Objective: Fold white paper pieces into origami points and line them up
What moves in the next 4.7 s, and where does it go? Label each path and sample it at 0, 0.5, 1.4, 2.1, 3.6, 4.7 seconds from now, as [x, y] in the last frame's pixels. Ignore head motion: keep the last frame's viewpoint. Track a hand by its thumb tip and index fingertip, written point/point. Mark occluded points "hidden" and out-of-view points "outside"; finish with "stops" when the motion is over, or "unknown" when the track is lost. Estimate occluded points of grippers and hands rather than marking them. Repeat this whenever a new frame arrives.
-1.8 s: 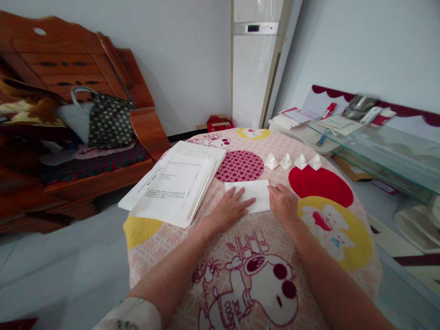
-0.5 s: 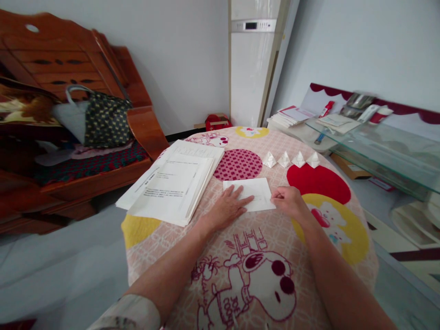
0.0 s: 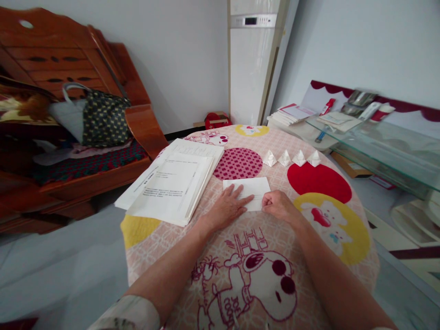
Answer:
left hand: [245, 208]/[253, 197] [244, 211]/[255, 212] [221, 210]/[220, 217] [233, 209]/[241, 203] [241, 199]/[244, 200] [242, 199]/[243, 195]
right hand: [267, 209]/[264, 211] [258, 207]/[256, 208] [258, 207]/[257, 208] [275, 205]/[273, 206] [269, 199]/[265, 205] [273, 199]/[267, 195]

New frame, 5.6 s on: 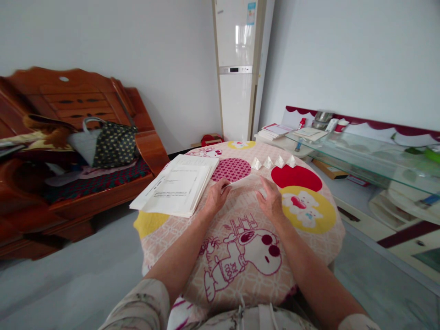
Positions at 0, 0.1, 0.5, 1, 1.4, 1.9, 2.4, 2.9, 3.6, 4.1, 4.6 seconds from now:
white paper sheet: [245, 182] [245, 182] [248, 184] [244, 198] [244, 223] [239, 224] [243, 228] stops
left hand: [229, 187]/[229, 188] [229, 187]/[229, 188] [232, 190]/[234, 190] [220, 176]/[230, 181] [231, 199]/[232, 184] [215, 198]/[221, 188] [239, 196]/[240, 200] [244, 192]/[236, 198] [245, 192]/[239, 196] stops
right hand: [257, 191]/[258, 176] [258, 191]/[258, 177] [258, 189]/[259, 184] [265, 191]/[265, 190] [255, 200]/[254, 200] [247, 199]/[249, 203] [245, 198]/[251, 203] [243, 196]/[248, 202] [244, 196]/[248, 201] stops

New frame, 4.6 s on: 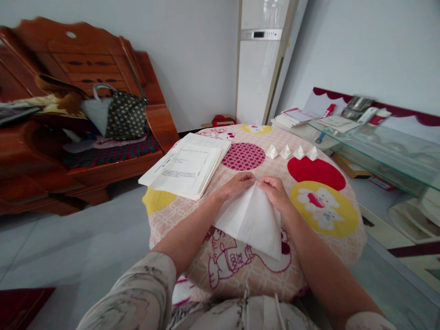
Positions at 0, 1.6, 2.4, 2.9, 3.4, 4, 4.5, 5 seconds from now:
white paper sheet: [250, 218] [259, 199] [260, 200] [260, 200] [259, 199] [259, 199] [262, 200] [267, 201]
left hand: [256, 181]/[251, 185] [254, 193]/[255, 180] unknown
right hand: [258, 184]/[264, 191] [286, 183]/[282, 184] [288, 184]/[285, 184] [291, 186]/[288, 189] [290, 189]/[287, 190] [292, 192]/[291, 196] [294, 195]/[292, 198] [292, 196]/[293, 201]

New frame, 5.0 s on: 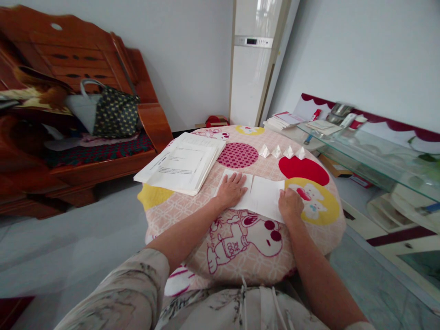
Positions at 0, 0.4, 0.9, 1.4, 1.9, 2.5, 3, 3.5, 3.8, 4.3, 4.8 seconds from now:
white paper sheet: [260, 196] [267, 198] [267, 199] [273, 199] [274, 199] [262, 176] [251, 170] [249, 181] [247, 183] stops
white paper half-sheet: hidden [239, 189] [239, 190] [237, 190] [218, 173] [197, 168] stops
left hand: [245, 188]/[245, 176] [245, 188]/[244, 177] [244, 188]/[244, 177] [235, 181]/[228, 169] [209, 165]/[206, 152] [227, 151]/[225, 147] [238, 162]/[238, 164] [237, 185]/[239, 187] [236, 182]/[230, 188] [232, 181]/[230, 168] [233, 180]/[229, 166]
right hand: [283, 191]/[284, 195] [284, 192]/[285, 195] [284, 194]/[286, 199] [291, 195]/[292, 198] [292, 194]/[290, 199] [273, 179]/[273, 178] [262, 167]/[262, 167] [260, 189]/[256, 190] [259, 186]/[261, 192] [258, 183]/[258, 187] [259, 183]/[257, 181]

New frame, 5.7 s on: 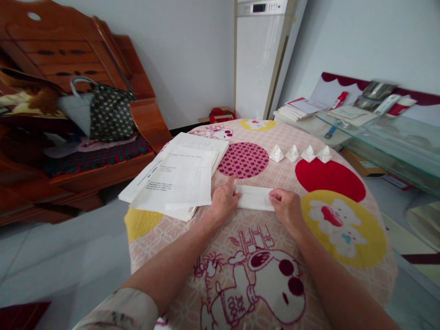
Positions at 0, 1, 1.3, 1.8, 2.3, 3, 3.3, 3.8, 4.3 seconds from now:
left hand: [237, 194]/[236, 177] [244, 205]/[257, 205] [247, 206]/[256, 207] [243, 207]/[255, 202] [244, 207]/[255, 199] [242, 206]/[253, 196] [229, 205]/[251, 200] [239, 212]/[255, 203] [243, 206]/[253, 203]
right hand: [271, 197]/[267, 197] [275, 196]/[271, 196] [260, 201]/[256, 201] [255, 208]/[251, 209] [284, 213]/[285, 215] [259, 207]/[258, 208] [259, 207]/[257, 208] [255, 210]/[254, 210] [256, 209]/[254, 211]

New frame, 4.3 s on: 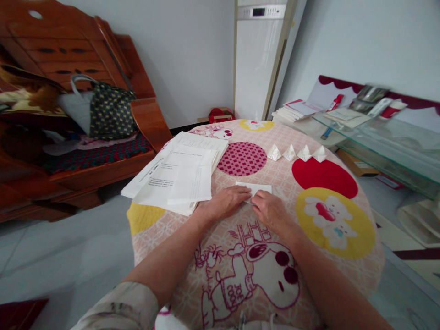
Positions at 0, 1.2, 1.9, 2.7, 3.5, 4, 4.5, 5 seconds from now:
left hand: [241, 203]/[251, 199] [243, 184]/[242, 200] [240, 194]/[241, 184] [238, 194]/[239, 182] [238, 193]/[239, 181] [238, 193]/[246, 182] [249, 200]/[253, 195] [248, 202]/[254, 196]
right hand: [254, 205]/[252, 207] [262, 202]/[265, 207] [261, 202]/[257, 197] [262, 200]/[258, 196] [262, 200]/[258, 195] [262, 200]/[258, 196] [261, 200]/[258, 195] [254, 203]/[256, 196]

